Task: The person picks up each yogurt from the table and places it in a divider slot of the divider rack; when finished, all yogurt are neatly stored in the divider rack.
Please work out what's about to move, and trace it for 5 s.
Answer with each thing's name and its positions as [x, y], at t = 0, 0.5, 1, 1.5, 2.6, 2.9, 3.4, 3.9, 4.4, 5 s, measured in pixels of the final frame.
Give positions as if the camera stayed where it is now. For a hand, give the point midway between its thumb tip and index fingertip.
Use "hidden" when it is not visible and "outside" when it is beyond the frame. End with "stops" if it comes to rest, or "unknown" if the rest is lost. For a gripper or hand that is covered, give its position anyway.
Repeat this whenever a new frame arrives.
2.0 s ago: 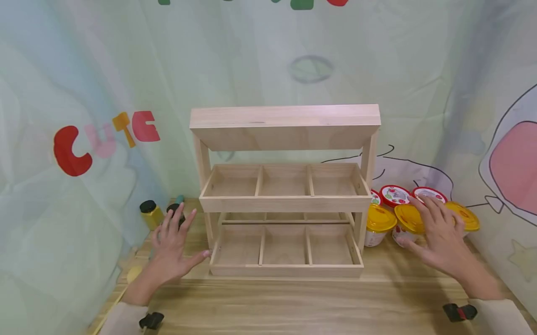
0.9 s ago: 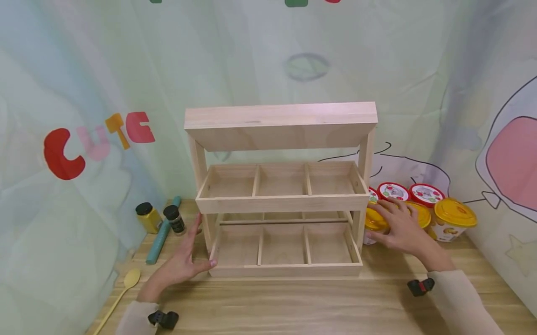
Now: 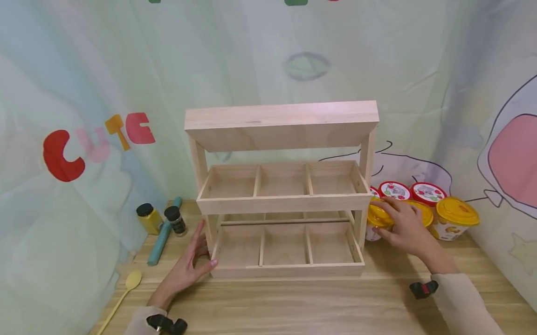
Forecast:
yellow-lidded yogurt cup: [378, 220] [389, 213] [398, 216] [390, 226] [359, 235] [350, 235] [334, 235] [314, 235] [294, 239] [274, 242]
right hand: [360, 216] [371, 211] [381, 216] [372, 228] [343, 238] [334, 237] [318, 236] [299, 237] [280, 241] [258, 243]

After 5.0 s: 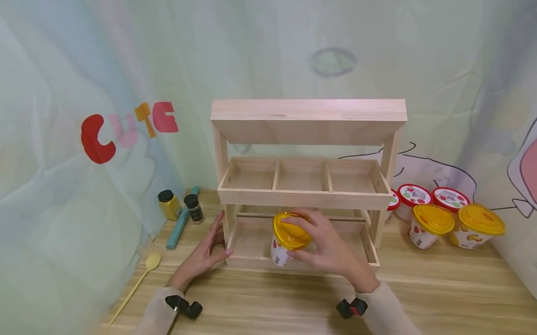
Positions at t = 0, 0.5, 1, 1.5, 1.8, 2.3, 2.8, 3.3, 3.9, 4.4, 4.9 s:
yellow-lidded yogurt cup: [290, 235] [277, 234] [264, 231] [260, 230] [255, 233] stops
right hand: [275, 236] [264, 235] [252, 231] [244, 233] [240, 237] [259, 237] [283, 240] [310, 237] [333, 239] [359, 239] [378, 232]

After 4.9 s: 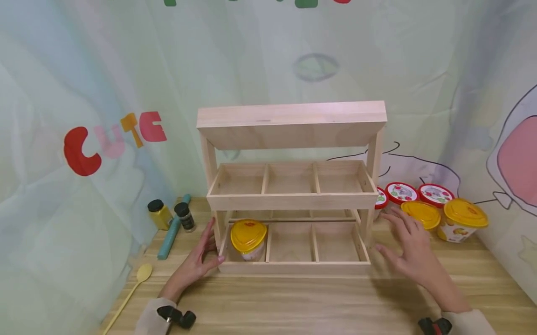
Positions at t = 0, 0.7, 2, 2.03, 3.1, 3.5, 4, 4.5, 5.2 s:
yellow-lidded yogurt cup: [419, 220] [416, 220] [416, 221] [416, 221] [419, 218] [409, 224] [395, 233] [372, 240] [347, 238]
right hand: [367, 230] [393, 217] [397, 218] [397, 218] [400, 218] [391, 224] [377, 234] [354, 239] [330, 237]

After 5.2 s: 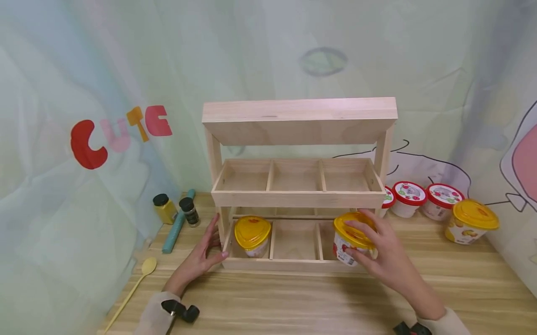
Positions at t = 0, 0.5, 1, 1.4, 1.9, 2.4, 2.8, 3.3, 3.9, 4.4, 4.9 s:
yellow-lidded yogurt cup: [352, 237] [338, 237] [323, 233] [310, 233] [301, 235] stops
right hand: [335, 236] [321, 237] [306, 231] [294, 232] [285, 238] [281, 242] [293, 245] [320, 249] [356, 236] [395, 219] [437, 206]

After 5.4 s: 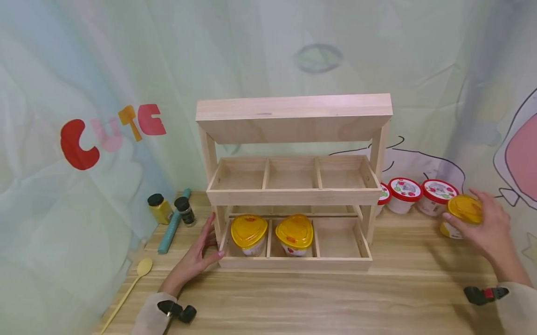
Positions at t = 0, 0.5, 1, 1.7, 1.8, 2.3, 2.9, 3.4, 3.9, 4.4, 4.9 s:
yellow-lidded yogurt cup with yellow fruit label: [463, 217] [462, 217] [461, 217] [461, 219] [461, 220] [456, 213] [435, 209] [412, 217] [394, 222] [391, 225] [384, 230]
right hand: [444, 199] [446, 199] [443, 202] [444, 205] [443, 205] [436, 201] [415, 202] [396, 212] [378, 216] [375, 220] [368, 223]

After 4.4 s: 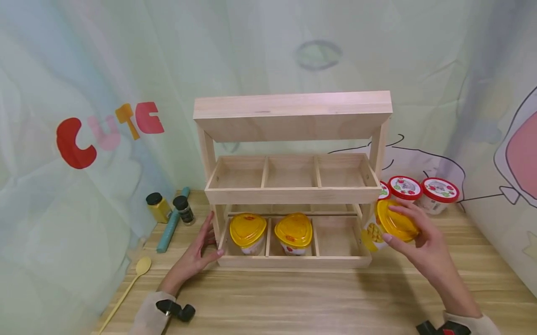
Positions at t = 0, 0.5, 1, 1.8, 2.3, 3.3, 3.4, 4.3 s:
yellow-lidded yogurt cup with yellow fruit label: [391, 224] [384, 229] [370, 229] [346, 229] [340, 232] stops
right hand: [374, 219] [367, 222] [352, 225] [327, 228] [319, 233] [343, 233] [347, 232] [370, 213]

